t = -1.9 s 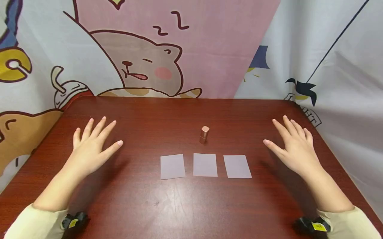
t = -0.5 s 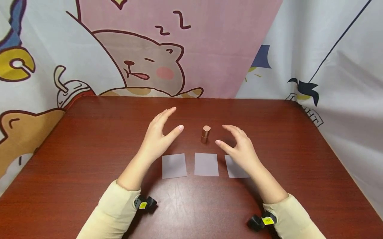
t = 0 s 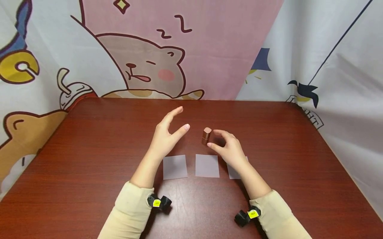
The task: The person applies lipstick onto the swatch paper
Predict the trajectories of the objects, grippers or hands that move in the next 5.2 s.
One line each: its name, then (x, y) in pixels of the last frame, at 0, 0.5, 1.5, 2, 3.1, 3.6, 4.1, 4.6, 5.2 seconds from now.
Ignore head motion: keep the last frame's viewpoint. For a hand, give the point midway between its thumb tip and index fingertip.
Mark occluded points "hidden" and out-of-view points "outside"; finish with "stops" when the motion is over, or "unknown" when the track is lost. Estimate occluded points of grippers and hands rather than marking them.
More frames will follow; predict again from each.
rose-gold lipstick tube with red tip: (205, 141) (205, 138) (215, 129) (220, 132) (225, 138) (223, 138) (233, 123) (234, 125) (236, 123)
rose-gold lipstick cap: (207, 133) (207, 132) (212, 122) (214, 124) (209, 134) (207, 133) (148, 108) (154, 109) (150, 109)
left hand: (189, 116) (189, 120) (198, 124) (206, 127) (211, 136) (206, 134) (150, 108) stops
right hand: (215, 138) (209, 139) (216, 131) (221, 134) (223, 140) (223, 139) (239, 129) (241, 129) (243, 126)

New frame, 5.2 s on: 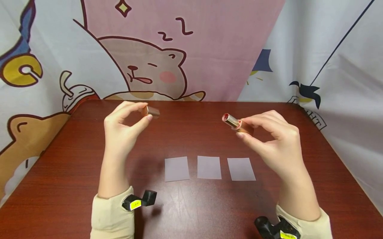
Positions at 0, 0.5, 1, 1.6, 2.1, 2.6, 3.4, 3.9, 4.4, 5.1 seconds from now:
rose-gold lipstick cap: (152, 112) (151, 115) (152, 120) (153, 127) (154, 132) (155, 137) stops
left hand: (153, 111) (154, 114) (155, 119) (158, 127) (158, 133) (159, 137) (159, 129) (161, 117) (170, 113) (195, 120)
right hand: (245, 128) (246, 128) (247, 127) (247, 127) (248, 127) (248, 127) (246, 127) (244, 128) (244, 129) (237, 131)

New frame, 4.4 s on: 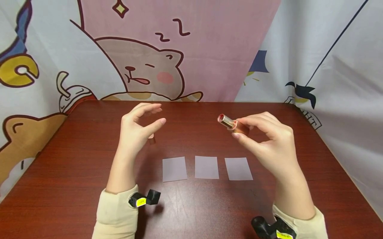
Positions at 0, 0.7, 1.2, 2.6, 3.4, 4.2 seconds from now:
rose-gold lipstick tube with red tip: (233, 125) (227, 128) (224, 130) (211, 134) stops
left hand: (167, 113) (192, 120) (205, 125) (210, 131) stops
right hand: (240, 128) (233, 131) (230, 132) (217, 137) (216, 138) (215, 139)

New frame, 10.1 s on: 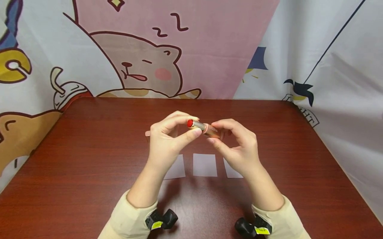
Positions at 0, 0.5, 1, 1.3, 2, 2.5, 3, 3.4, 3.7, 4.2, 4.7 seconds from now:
rose-gold lipstick tube with red tip: (205, 129) (205, 129) (206, 131) (208, 129) (205, 130) (200, 132) (194, 136) (188, 143) (186, 146) (183, 152) (183, 154)
left hand: (204, 126) (202, 127) (198, 132) (188, 140) (174, 153) (171, 159) (169, 164) (169, 165) stops
right hand: (217, 132) (218, 132) (220, 132) (222, 131) (216, 130) (211, 133) (204, 138) (196, 143) (194, 147) (190, 151) (188, 153)

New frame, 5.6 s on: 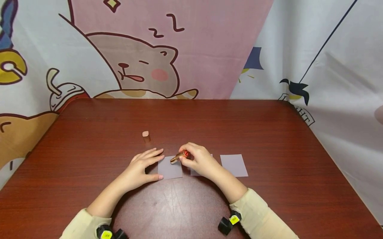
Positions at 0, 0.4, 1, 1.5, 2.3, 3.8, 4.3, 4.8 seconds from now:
rose-gold lipstick tube with red tip: (180, 157) (180, 157) (180, 161) (180, 162) (183, 156) (206, 144) (216, 145) (218, 145)
right hand: (183, 156) (184, 157) (185, 160) (185, 161) (189, 154) (213, 142) (224, 143) (226, 144)

